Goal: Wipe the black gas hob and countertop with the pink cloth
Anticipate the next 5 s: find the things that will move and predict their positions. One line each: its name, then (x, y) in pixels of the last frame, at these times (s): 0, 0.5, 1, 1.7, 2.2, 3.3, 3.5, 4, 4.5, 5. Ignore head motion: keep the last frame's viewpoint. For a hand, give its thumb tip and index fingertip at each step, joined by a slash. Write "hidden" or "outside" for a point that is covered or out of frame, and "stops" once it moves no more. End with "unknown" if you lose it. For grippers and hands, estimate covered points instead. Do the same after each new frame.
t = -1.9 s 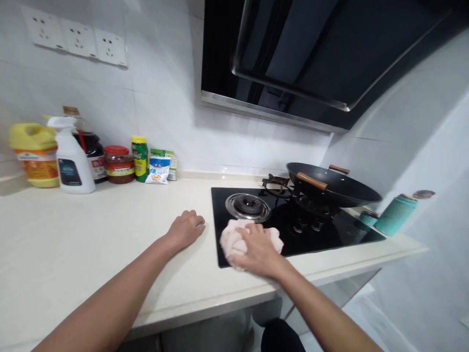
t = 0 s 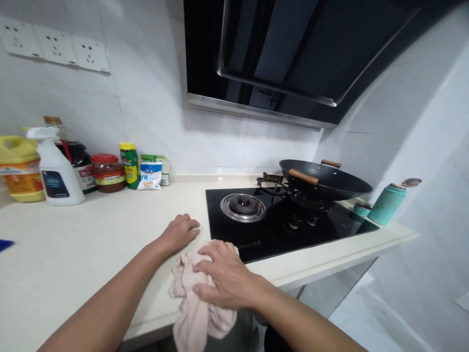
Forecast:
pink cloth: (202, 293) (265, 227) (246, 251) (299, 260) (342, 237) (239, 275) (246, 274) (267, 269) (177, 308) (199, 269)
left hand: (197, 230)/(198, 228) (198, 232)/(200, 229) (198, 232)/(199, 229) (199, 228)/(199, 226) (199, 229)/(199, 226) (252, 282)/(244, 245) (273, 277)/(261, 250) (284, 270)/(279, 248) (204, 302)/(197, 260) (225, 250)/(219, 237)
right hand: (192, 299)/(191, 277) (265, 216)/(265, 216) (238, 251)/(243, 232) (297, 251)/(299, 245) (343, 230)/(353, 230) (278, 235)/(272, 235) (280, 232)/(270, 231) (285, 230)/(274, 232) (270, 238)/(269, 243) (241, 198)/(236, 206)

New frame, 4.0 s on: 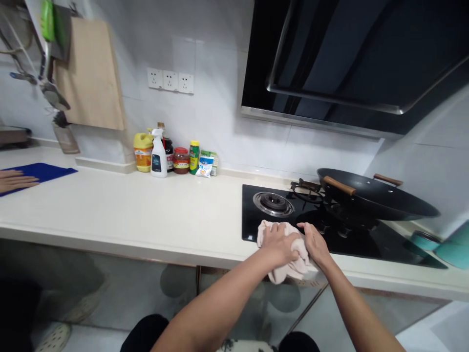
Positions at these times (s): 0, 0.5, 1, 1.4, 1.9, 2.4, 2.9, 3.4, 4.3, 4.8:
pink cloth: (284, 252) (216, 248) (232, 233) (235, 203) (227, 186) (177, 190) (204, 195) (223, 239) (187, 196) (157, 203)
left hand: (299, 255)/(299, 238) (233, 249)/(231, 225) (252, 225)/(249, 217) (249, 197)/(246, 192) (238, 182)/(232, 177) (191, 182)/(179, 179) (219, 188)/(211, 183) (239, 239)/(239, 221) (199, 188)/(190, 183) (176, 194)/(161, 189)
right hand: (307, 225)/(297, 227) (291, 229)/(290, 235) (271, 191)/(266, 197) (256, 197)/(256, 205) (253, 205)/(255, 211) (254, 204)/(257, 212) (253, 202)/(256, 210) (262, 203)/(265, 212) (257, 206)/(262, 215) (250, 209)/(253, 216)

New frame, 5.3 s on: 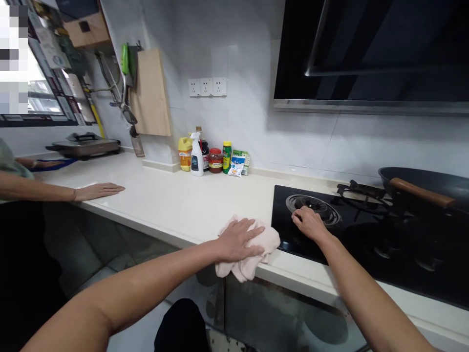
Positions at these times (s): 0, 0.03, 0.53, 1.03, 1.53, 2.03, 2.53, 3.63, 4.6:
pink cloth: (248, 247) (244, 247) (191, 204) (146, 217) (230, 245) (190, 235) (168, 226) (347, 281) (247, 257)
left hand: (262, 249)/(263, 226) (258, 249)/(260, 226) (203, 197)/(195, 189) (166, 206)/(154, 201) (239, 249)/(236, 232) (183, 247)/(189, 226) (165, 236)/(173, 215) (376, 305)/(382, 288) (230, 226)/(229, 226)
right hand: (294, 216)/(293, 220) (294, 216)/(293, 220) (293, 217)/(292, 218) (292, 216)/(292, 219) (316, 232)/(314, 230) (406, 301)/(395, 290) (403, 302)/(392, 288) (408, 327)/(394, 301) (257, 272)/(256, 246)

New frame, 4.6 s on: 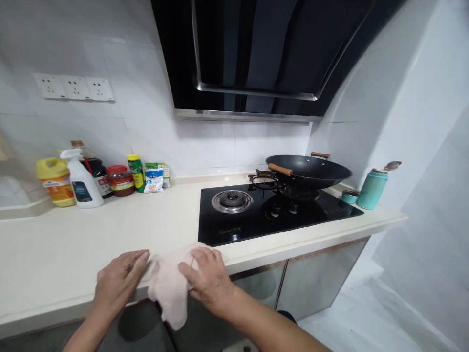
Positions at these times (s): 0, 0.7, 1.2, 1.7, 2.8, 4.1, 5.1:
pink cloth: (174, 282) (333, 236) (304, 222) (242, 232) (255, 203) (331, 229) (254, 210)
left hand: (148, 259)/(149, 258) (151, 259)/(151, 259) (151, 259)/(151, 259) (150, 264)/(153, 262) (138, 255)/(138, 254) (138, 257)/(136, 257) (137, 259)/(136, 259)
right hand: (189, 290)/(181, 265) (342, 235)/(333, 222) (313, 220)/(309, 214) (251, 234)/(247, 224) (250, 205)/(257, 201) (331, 231)/(339, 231) (253, 208)/(250, 207)

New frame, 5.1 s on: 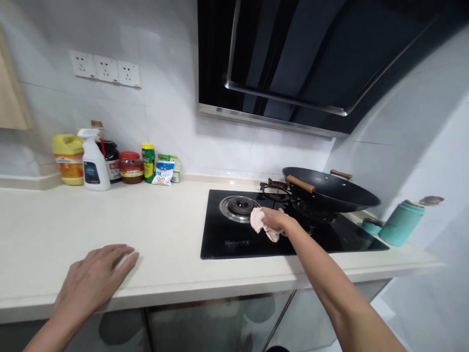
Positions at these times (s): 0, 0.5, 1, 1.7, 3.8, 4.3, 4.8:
pink cloth: (265, 222) (279, 223) (294, 223) (289, 212) (319, 261) (327, 234) (326, 248)

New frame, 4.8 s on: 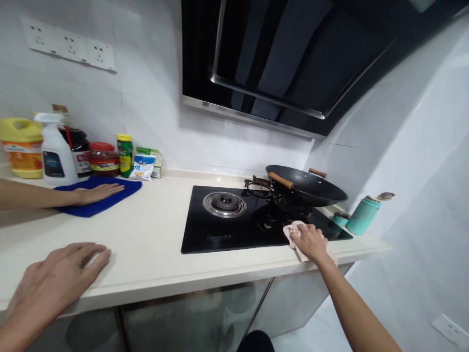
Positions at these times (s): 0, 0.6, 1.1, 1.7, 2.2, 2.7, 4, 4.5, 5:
pink cloth: (300, 241) (242, 231) (245, 205) (205, 192) (189, 214) (188, 244) (196, 203) (184, 189) (169, 220)
left hand: (105, 253)/(104, 253) (171, 224)/(173, 221) (184, 230)/(182, 231) (178, 230)/(178, 232) (166, 205)/(171, 201) (168, 206)/(174, 208) (170, 223)/(171, 230) (160, 218)/(167, 219) (155, 197)/(160, 198)
right hand: (294, 233)/(297, 230) (237, 223)/(236, 220) (242, 198)/(242, 199) (203, 191)/(202, 189) (185, 223)/(177, 216) (189, 241)/(185, 233) (185, 198)/(188, 192) (172, 185)/(178, 182) (145, 237)/(145, 220)

